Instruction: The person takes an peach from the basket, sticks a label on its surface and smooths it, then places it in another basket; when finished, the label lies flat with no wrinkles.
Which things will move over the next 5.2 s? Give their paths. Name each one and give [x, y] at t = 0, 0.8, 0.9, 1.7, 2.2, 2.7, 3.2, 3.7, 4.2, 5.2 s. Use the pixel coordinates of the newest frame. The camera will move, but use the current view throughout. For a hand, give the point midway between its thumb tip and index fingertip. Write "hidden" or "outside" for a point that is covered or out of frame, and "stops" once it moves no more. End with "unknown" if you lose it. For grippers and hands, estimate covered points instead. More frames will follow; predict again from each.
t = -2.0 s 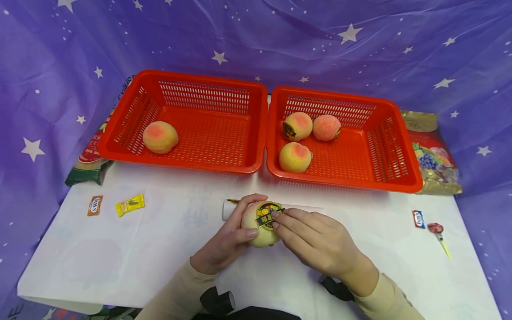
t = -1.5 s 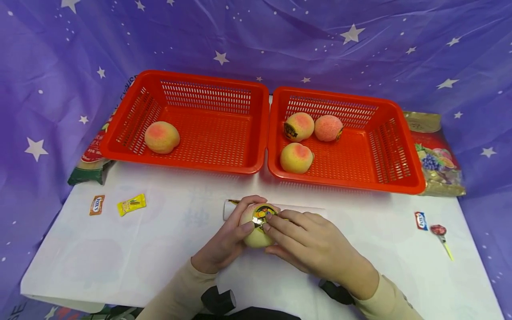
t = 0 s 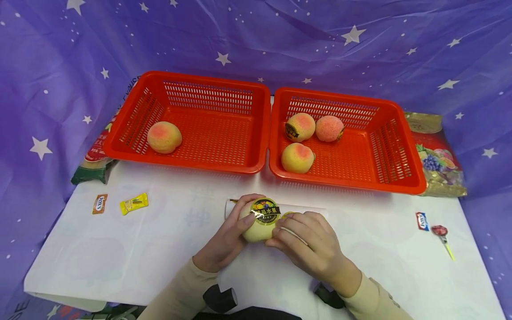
pale pink-yellow peach: [258, 220] [256, 221] [256, 221] [256, 219] [255, 217] [260, 222] [269, 230] [293, 210] [348, 142] [328, 152]
black and yellow fruit label: [265, 212] [257, 217] [257, 217] [257, 215] [258, 215] [264, 222] [276, 241] [298, 222] [350, 147] [330, 157]
left hand: [262, 208] [259, 211] [259, 211] [260, 208] [259, 208] [261, 212] [271, 220] [271, 207] [254, 197] [235, 184]
right hand: [271, 240] [268, 234] [267, 232] [265, 229] [267, 225] [272, 228] [276, 234] [300, 214] [353, 142] [334, 152]

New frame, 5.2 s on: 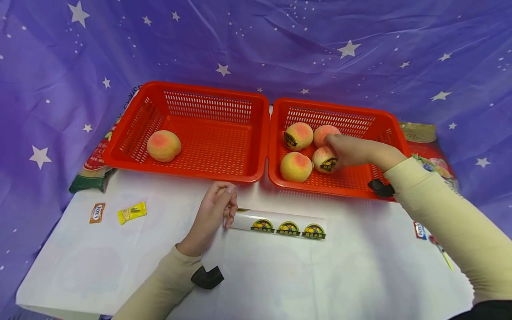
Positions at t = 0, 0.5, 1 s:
left hand: [234, 191] [224, 187] [196, 183]

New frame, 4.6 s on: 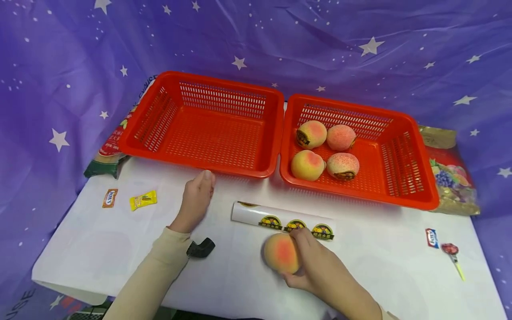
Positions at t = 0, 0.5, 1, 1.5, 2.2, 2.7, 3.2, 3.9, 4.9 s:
yellow peach with red blush: [282, 253] [284, 254] [284, 254] [284, 254] [284, 254] [284, 254] [284, 254] [286, 255] [278, 236]
curled sticker sheet: [283, 221] [283, 221] [281, 221] [283, 215] [266, 220] [282, 218] [291, 216] [301, 210] [301, 210]
black and yellow fruit label: hidden hidden hidden [267, 209] [267, 212] [275, 200] [286, 195] [294, 196] [288, 223]
left hand: [210, 182] [227, 200] [244, 224] [260, 227] [263, 225] [261, 217] [253, 208] [292, 264] [273, 219]
right hand: [288, 258] [290, 258] [293, 228] [280, 223] [270, 219] [284, 205] [297, 201] [305, 201] [300, 228]

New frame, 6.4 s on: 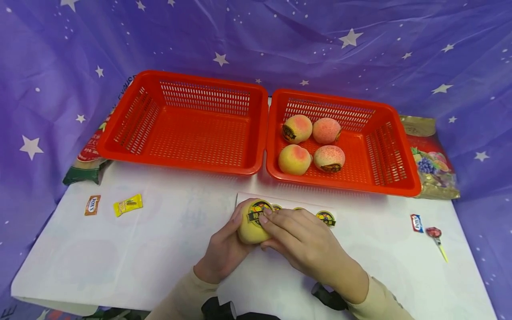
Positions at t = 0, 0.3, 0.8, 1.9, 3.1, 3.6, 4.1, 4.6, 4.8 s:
black and yellow fruit label: [259, 212] [257, 209] [257, 211] [259, 224] [257, 225] [261, 228] [259, 226] stops
left hand: [251, 207] [247, 205] [247, 206] [247, 212] [257, 217] [262, 220] [260, 216] [256, 212] [256, 213]
right hand: [261, 237] [263, 237] [260, 234] [271, 224] [271, 220] [271, 221] [274, 216] stops

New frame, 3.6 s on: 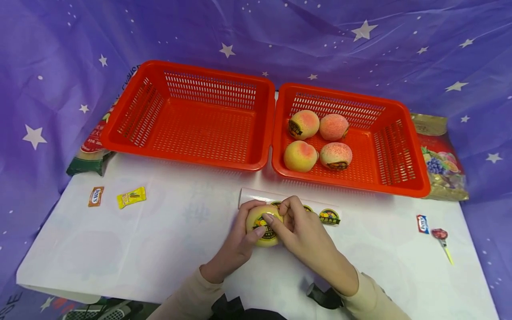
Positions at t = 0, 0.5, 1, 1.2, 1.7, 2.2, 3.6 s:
yellow peach with red blush: [264, 225] [263, 225] [261, 224] [261, 223] [266, 224] [277, 228] [363, 131]
black and yellow fruit label: [266, 227] [264, 224] [261, 222] [263, 222] [269, 233] [280, 239] [358, 137]
left hand: [266, 218] [264, 214] [261, 210] [261, 211] [266, 217] [268, 218] [281, 183]
right hand: [276, 220] [279, 215] [275, 215] [278, 213] [272, 223] [283, 224] [370, 125]

